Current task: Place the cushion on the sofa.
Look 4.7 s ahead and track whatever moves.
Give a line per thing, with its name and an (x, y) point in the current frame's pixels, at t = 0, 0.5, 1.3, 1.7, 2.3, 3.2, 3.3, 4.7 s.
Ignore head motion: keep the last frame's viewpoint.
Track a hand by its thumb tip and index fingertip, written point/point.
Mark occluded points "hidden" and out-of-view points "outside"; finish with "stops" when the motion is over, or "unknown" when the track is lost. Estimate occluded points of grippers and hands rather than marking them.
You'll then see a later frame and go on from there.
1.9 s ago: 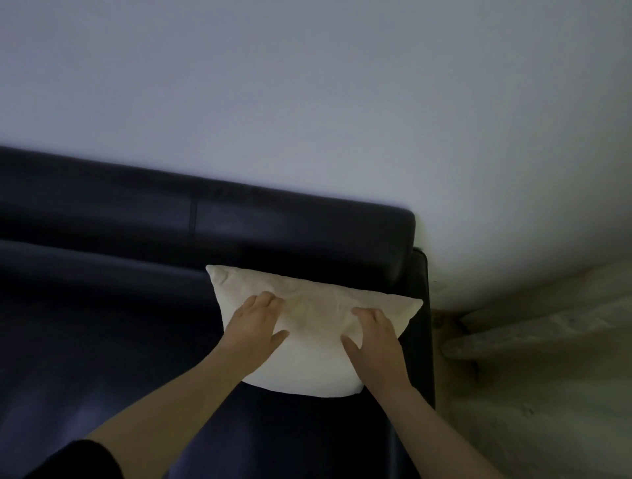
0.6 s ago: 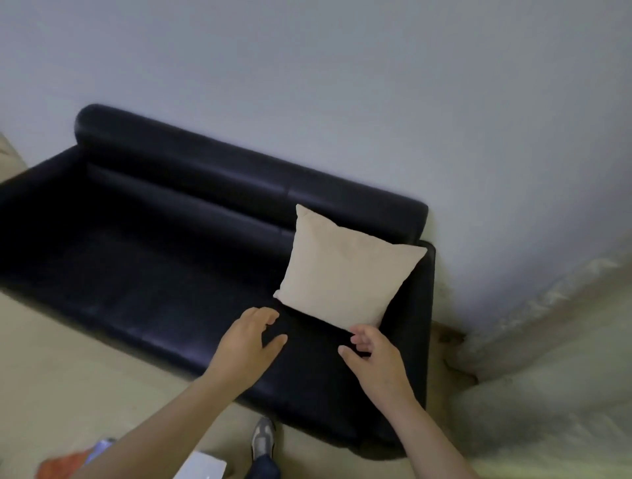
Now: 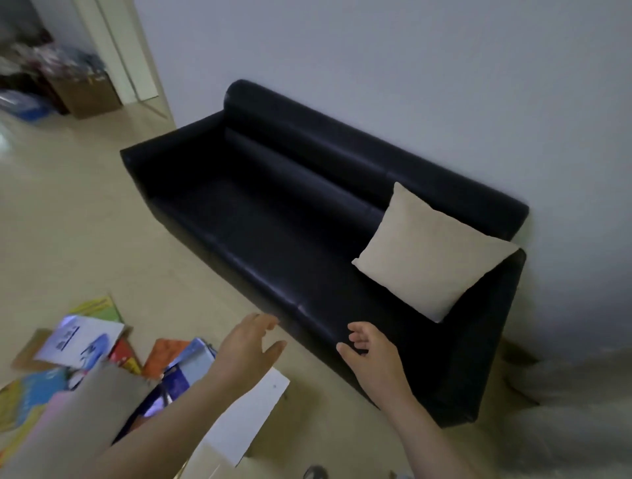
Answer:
left hand: (286, 337)/(282, 317) (50, 464)/(54, 446) outside outside (24, 470)/(15, 475) (63, 440)/(29, 436) (61, 433)/(28, 425) (43, 462)/(25, 462)
right hand: (339, 342)/(347, 323) (151, 447)/(166, 420) (51, 436)/(67, 413) (69, 400)/(77, 385) (96, 400)/(107, 388) (83, 418)/(67, 388) (89, 421)/(69, 391) (77, 431)/(73, 411)

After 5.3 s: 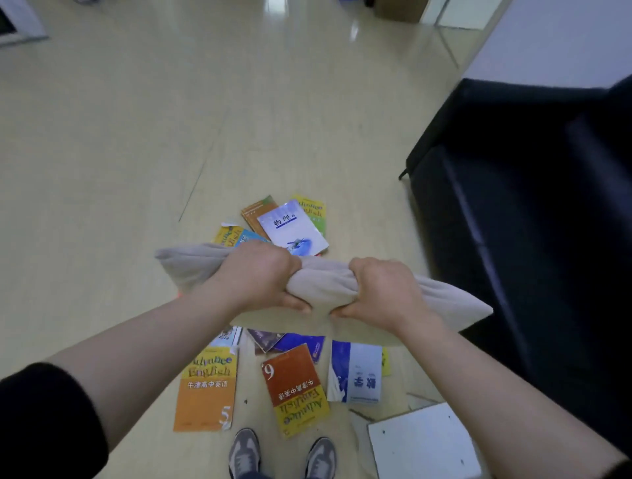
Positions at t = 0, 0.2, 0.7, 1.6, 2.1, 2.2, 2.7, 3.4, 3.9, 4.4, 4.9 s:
small rectangular beige cushion: (324, 296) (368, 283) outside hidden hidden hidden outside outside outside outside outside
left hand: (312, 305)/(284, 274) (363, 288)/(324, 247) unknown
right hand: (333, 306)/(355, 282) (376, 298)/(418, 269) outside unknown

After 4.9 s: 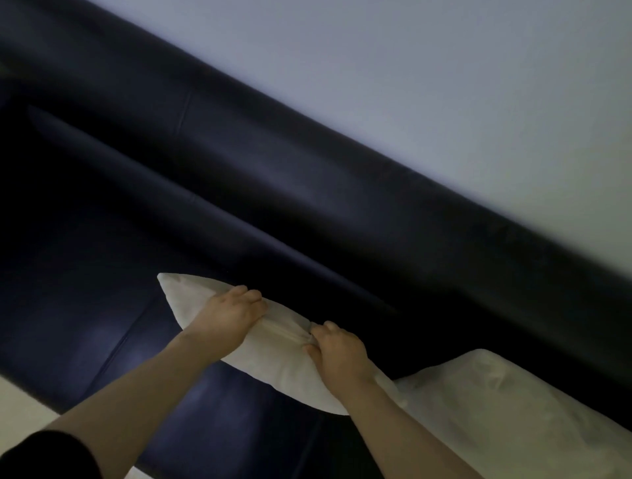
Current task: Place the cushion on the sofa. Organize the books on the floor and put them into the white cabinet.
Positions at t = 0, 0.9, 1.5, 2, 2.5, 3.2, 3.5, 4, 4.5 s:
small rectangular beige cushion: (279, 346) (292, 307) stops
left hand: (243, 330)/(256, 323) (274, 341)/(274, 314) outside outside outside unknown
right hand: (304, 336)/(308, 330) (332, 359)/(340, 328) outside outside outside unknown

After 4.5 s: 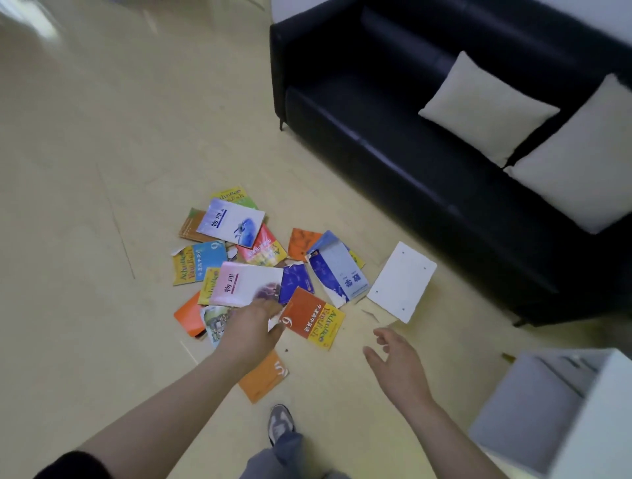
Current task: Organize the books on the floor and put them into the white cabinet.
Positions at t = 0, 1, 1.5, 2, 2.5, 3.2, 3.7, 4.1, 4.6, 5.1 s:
white and blue physics book with satellite cover: (231, 222) (231, 222) (231, 222) (231, 222) (231, 222) (231, 222) (230, 223) (230, 222) (233, 230) (238, 274)
left hand: (284, 316)/(284, 302) (268, 382)/(271, 362) (217, 308)/(220, 303) (234, 294)/(236, 285) (233, 285)/(233, 279) (250, 252)/(249, 247) (245, 246)/(248, 243) (246, 245)/(249, 239) (243, 249)/(246, 245) (230, 302)/(236, 299)
right hand: (365, 345)/(374, 329) (328, 399)/(338, 380) (266, 322)/(279, 311) (261, 301)/(266, 290) (258, 316)/(261, 303) (256, 310)/(258, 292) (257, 312)/(260, 295) (258, 312)/(261, 294) (259, 312)/(261, 295) (267, 305)/(269, 305)

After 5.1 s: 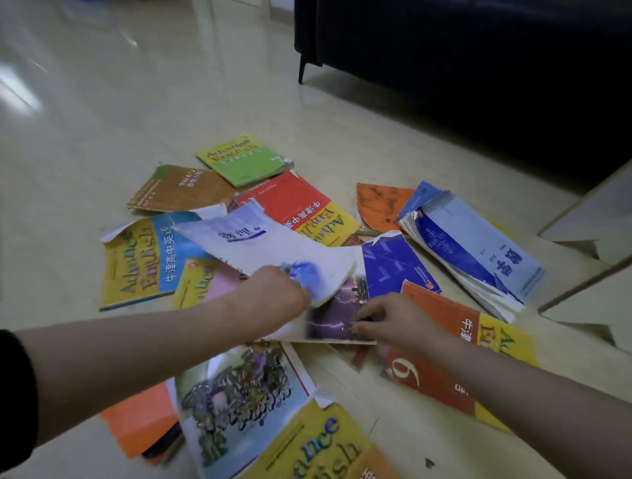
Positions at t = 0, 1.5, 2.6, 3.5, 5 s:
white and blue physics book with satellite cover: (267, 252) (291, 287) (296, 281) stops
grey and blue math book with torn cover: (474, 252) (473, 247) (395, 266) (358, 287) (311, 305)
left hand: (251, 328)/(268, 313) (335, 361)/(345, 318) (320, 246)/(335, 284) (320, 314)/(318, 319) (251, 270)/(239, 274)
right hand: (355, 326)/(357, 325) (444, 276)/(459, 254) (449, 293)/(429, 276) (394, 318)/(399, 303) (383, 289)/(378, 297)

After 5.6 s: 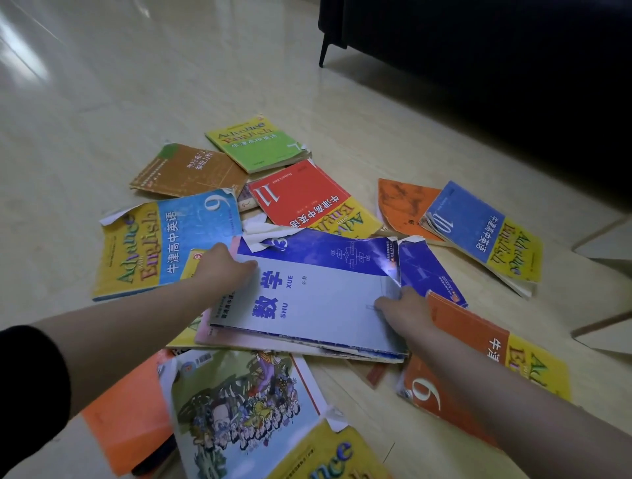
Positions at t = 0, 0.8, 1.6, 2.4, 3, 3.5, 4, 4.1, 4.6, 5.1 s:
pink physics book with lightning cover: (267, 342) (395, 173) outside outside outside outside outside outside outside outside
white and blue physics book with satellite cover: (296, 341) hidden hidden outside outside outside outside outside outside outside
grey and blue math book with torn cover: (311, 291) (393, 287) outside outside outside outside outside outside outside outside
left hand: (255, 256)/(230, 253) (382, 230)/(375, 205) outside outside outside outside outside outside outside outside
right hand: (379, 298)/(387, 296) (425, 255)/(484, 177) outside unknown

